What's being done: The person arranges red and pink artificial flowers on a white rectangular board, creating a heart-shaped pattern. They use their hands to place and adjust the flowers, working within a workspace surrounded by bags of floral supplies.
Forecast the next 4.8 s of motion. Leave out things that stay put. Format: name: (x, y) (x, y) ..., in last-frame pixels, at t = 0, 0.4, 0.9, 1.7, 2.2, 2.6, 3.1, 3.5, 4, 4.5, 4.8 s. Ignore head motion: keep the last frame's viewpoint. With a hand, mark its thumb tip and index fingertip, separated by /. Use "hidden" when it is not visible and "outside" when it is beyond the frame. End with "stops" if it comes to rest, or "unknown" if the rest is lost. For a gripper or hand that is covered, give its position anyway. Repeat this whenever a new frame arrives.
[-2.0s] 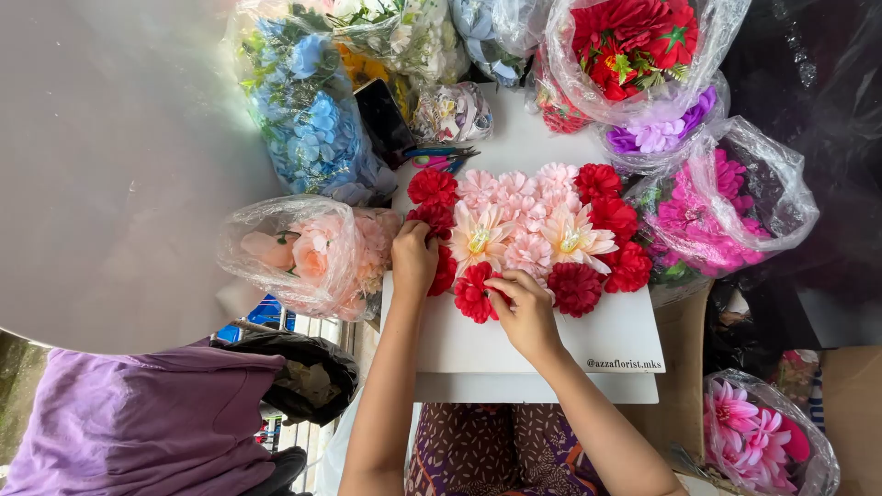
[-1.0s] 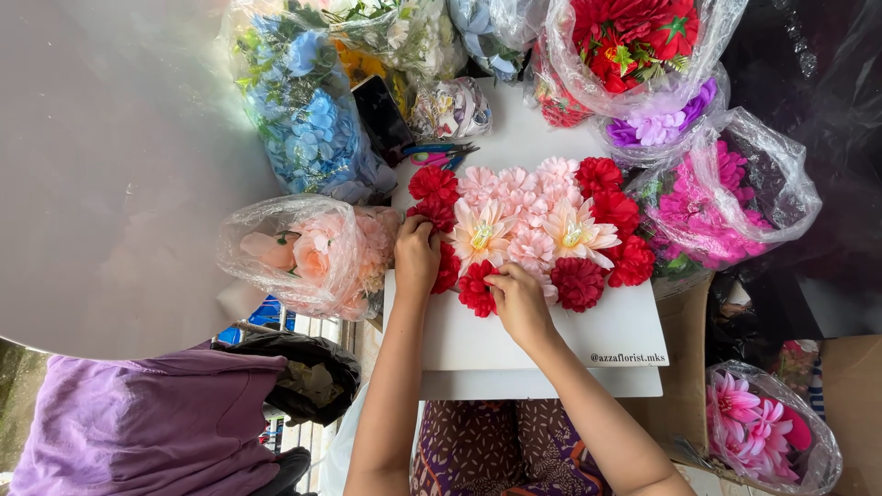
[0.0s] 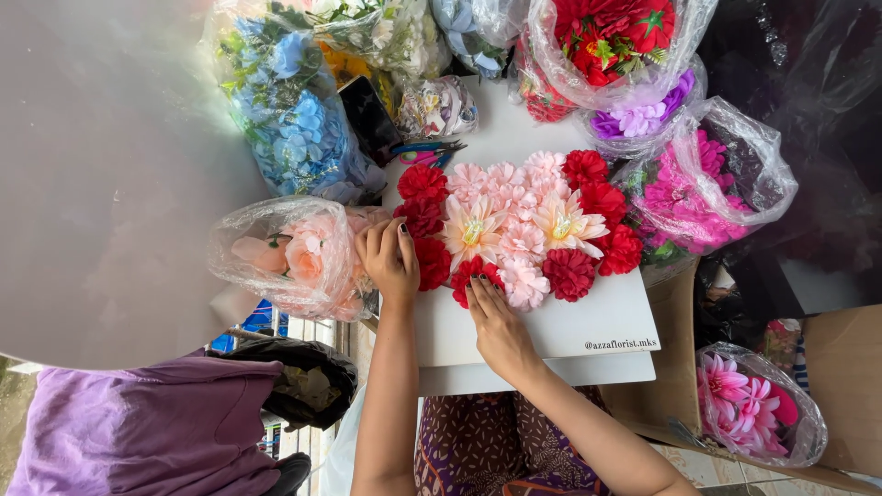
red carnation flower: (602, 204) (602, 204) (602, 204) (596, 204) (648, 194) (674, 214) (671, 210) (664, 212) (637, 216) (576, 283) (571, 280)
dark red carnation flower: (568, 273) (568, 273) (568, 273) (568, 273) (587, 267) (607, 197) (597, 201) (593, 213) (602, 208) (613, 201) (613, 201)
left hand: (401, 225)/(408, 218) (423, 220)/(417, 214) (438, 224)/(438, 226) (564, 289)/(568, 263) (591, 279)/(599, 271) (610, 200)/(612, 198) (596, 202)/(597, 202) (591, 217)/(589, 219) (615, 209)/(607, 181) (553, 293)/(563, 285) (547, 282)/(552, 273)
right hand: (483, 311)/(468, 286) (483, 311)/(465, 286) (609, 276)/(612, 248) (600, 211)/(606, 207) (654, 207)/(660, 196) (679, 223)/(677, 221) (678, 222)/(675, 223) (671, 223)/(668, 223) (648, 219)/(643, 218) (637, 208)/(612, 212) (634, 207)/(610, 214)

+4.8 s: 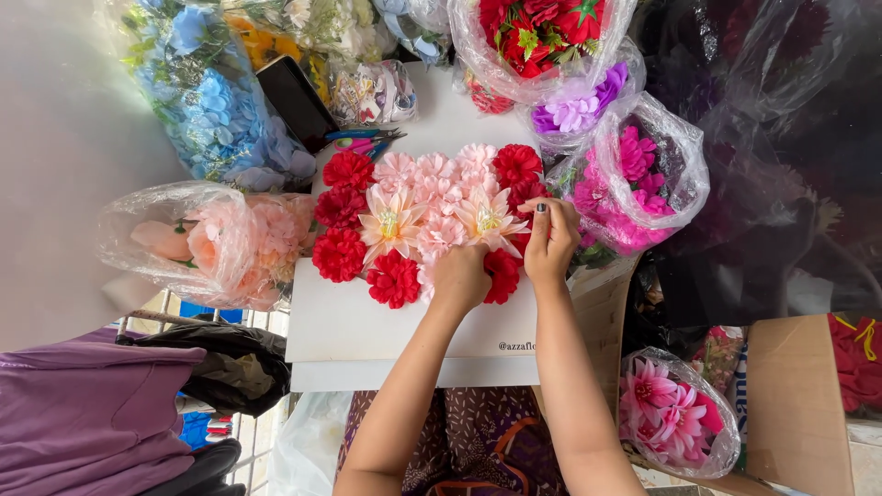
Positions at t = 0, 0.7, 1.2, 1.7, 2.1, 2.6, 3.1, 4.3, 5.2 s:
peach dahlia flower: (488, 219) (488, 219) (488, 219) (491, 220) (498, 211) (428, 144) (434, 153) (516, 147) hidden
red carnation flower: (517, 164) (517, 164) (517, 164) (517, 164) (517, 164) (517, 164) (517, 164) (591, 144) (526, 162)
left hand: (476, 276)/(483, 267) (472, 270)/(482, 260) (483, 270)/(486, 262) (484, 238)/(476, 214) (490, 235)/(480, 229) (434, 175)/(432, 168) (441, 179)/(440, 173) (507, 167)/(494, 172) (510, 137)/(512, 135)
right hand: (543, 204)/(523, 209) (529, 202)/(525, 206) (501, 216)/(505, 207) (530, 200)/(524, 198) (526, 224)/(521, 204) (525, 217)/(522, 204) (532, 155)/(551, 138) (601, 143)/(603, 125) (531, 169)/(552, 150)

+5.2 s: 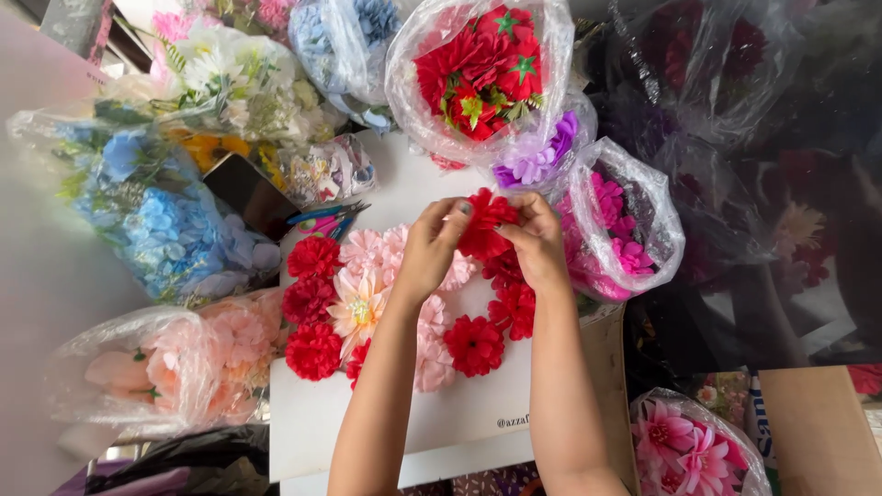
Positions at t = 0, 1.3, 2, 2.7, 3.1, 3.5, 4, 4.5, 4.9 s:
peach dahlia flower: (360, 309) (360, 309) (357, 314) (371, 267) (432, 212) (408, 230) (373, 255) (278, 233) (307, 245)
peach dahlia flower: hidden (461, 226) (434, 227) stops
red carnation flower: (487, 223) (453, 293) stops
red carnation flower: (314, 258) (314, 258) (317, 260) (291, 256) (367, 318) (383, 317) (335, 326) stops
left hand: (466, 207)/(468, 200) (388, 331)/(383, 320) (304, 257)/(278, 254) (283, 264)/(281, 257) (347, 318)/(362, 296) (365, 316)/(373, 294) (369, 291)/(348, 234) (275, 252)/(269, 249) (300, 266)/(300, 263)
right hand: (494, 228)/(511, 206) (463, 224)/(461, 215) (374, 320)/(365, 306) (390, 270)/(392, 266) (441, 224)/(439, 220) (421, 236)/(425, 238) (388, 257)/(391, 253) (365, 275)/(350, 268) (365, 280)/(358, 275)

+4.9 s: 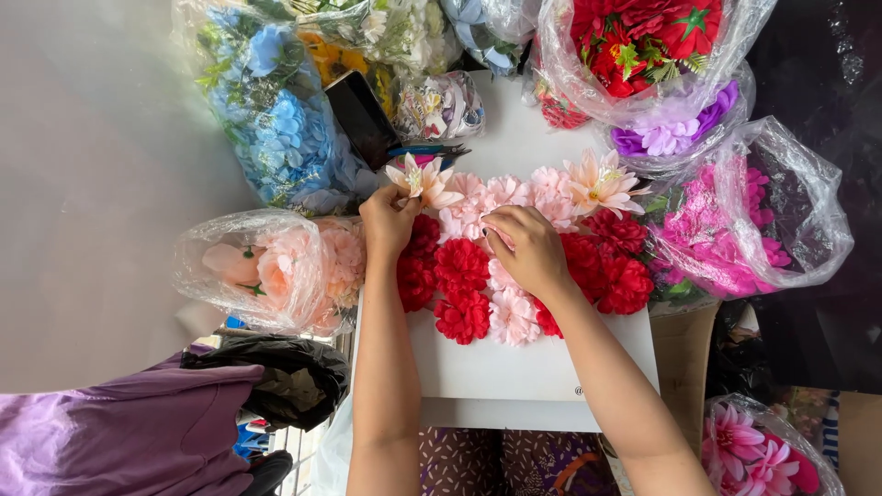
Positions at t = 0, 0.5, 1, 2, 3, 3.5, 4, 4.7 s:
left hand: (412, 201)/(411, 198) (403, 199)/(402, 197) (406, 194)/(405, 195) (419, 198)/(395, 165) (399, 191)/(392, 184) (413, 199)/(407, 191) (427, 207)/(397, 169) (397, 182)/(402, 181)
right hand: (487, 229)/(481, 221) (487, 235)/(478, 222) (485, 237)/(478, 224) (484, 235)/(495, 194) (476, 243)/(497, 208) (477, 243)/(498, 208) (480, 242)/(505, 207) (559, 213)/(550, 206)

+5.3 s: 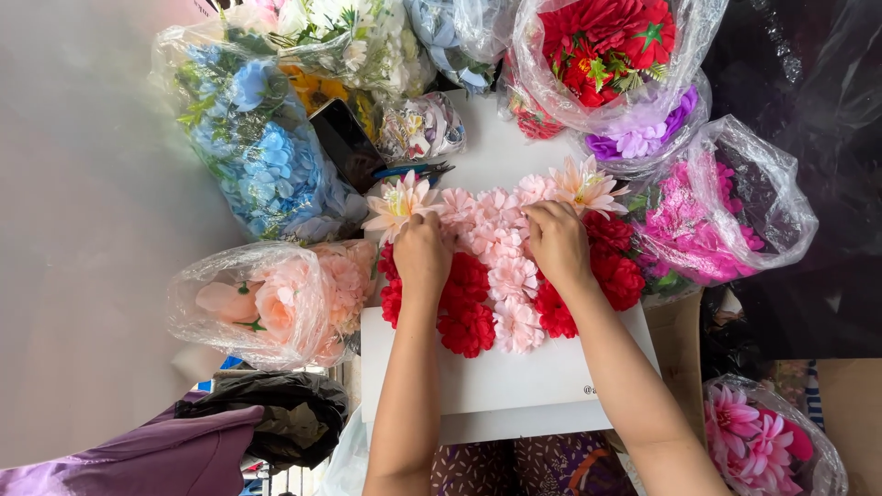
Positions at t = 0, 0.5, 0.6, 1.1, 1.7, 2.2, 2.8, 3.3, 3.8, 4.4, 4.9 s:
light pink carnation flower: (458, 211) (453, 226) (445, 230) (457, 230) stops
left hand: (450, 239)/(437, 231) (443, 239)/(435, 233) (436, 236)/(427, 231) (446, 243)/(444, 240) (408, 228)/(403, 223) (409, 222)/(400, 209) (398, 229)/(380, 199) (424, 232)/(412, 215) (423, 213)/(414, 200) (494, 231)/(500, 223) (580, 266)/(576, 262)
right hand: (531, 216)/(519, 209) (505, 242)/(492, 235) (506, 242)/(493, 235) (516, 224)/(508, 216) (507, 239)/(514, 228) (508, 242)/(516, 233) (507, 233)/(515, 225) (505, 233)/(507, 221) (554, 229)/(562, 233) (595, 298)/(585, 281) (598, 327)/(601, 304)

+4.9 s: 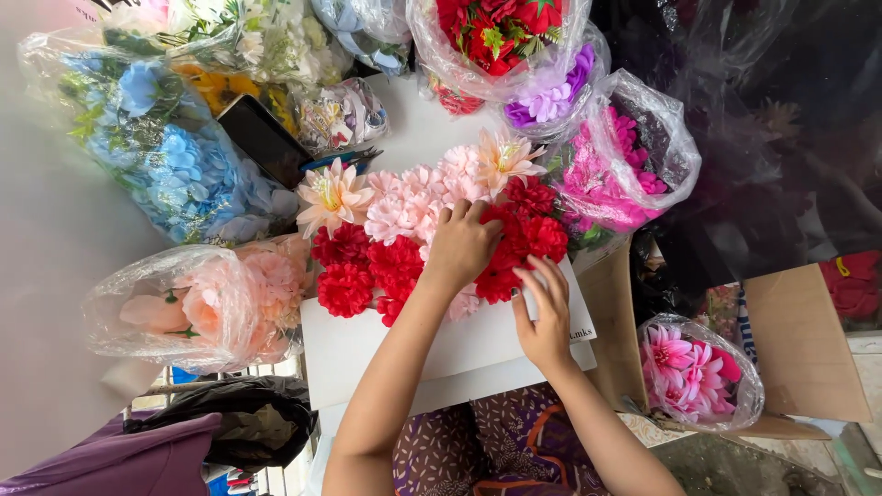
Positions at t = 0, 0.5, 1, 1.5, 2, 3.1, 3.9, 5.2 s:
dark red carnation flower: (531, 198) (533, 199) (497, 186) (565, 205) (524, 199) (509, 214) stops
red carnation flower: (395, 303) (395, 303) (395, 303) (395, 303) (395, 303) (395, 303) (473, 254) (330, 241)
dark red carnation flower: (340, 247) (340, 247) (340, 247) (340, 247) (340, 247) (333, 247) (371, 281) (383, 318)
left hand: (497, 233)/(494, 229) (524, 208)/(530, 203) (490, 187)/(483, 188) (488, 274)/(475, 249) (488, 276)/(479, 258) (326, 246)/(299, 245) (357, 290)/(358, 284) (325, 245)/(311, 226)
right hand: (515, 289)/(513, 267) (514, 301)/(497, 281) (500, 285)/(491, 281) (566, 223)/(569, 220) (525, 215)/(524, 205) (421, 322)/(402, 309) (474, 270)/(475, 269) (404, 316)/(391, 317)

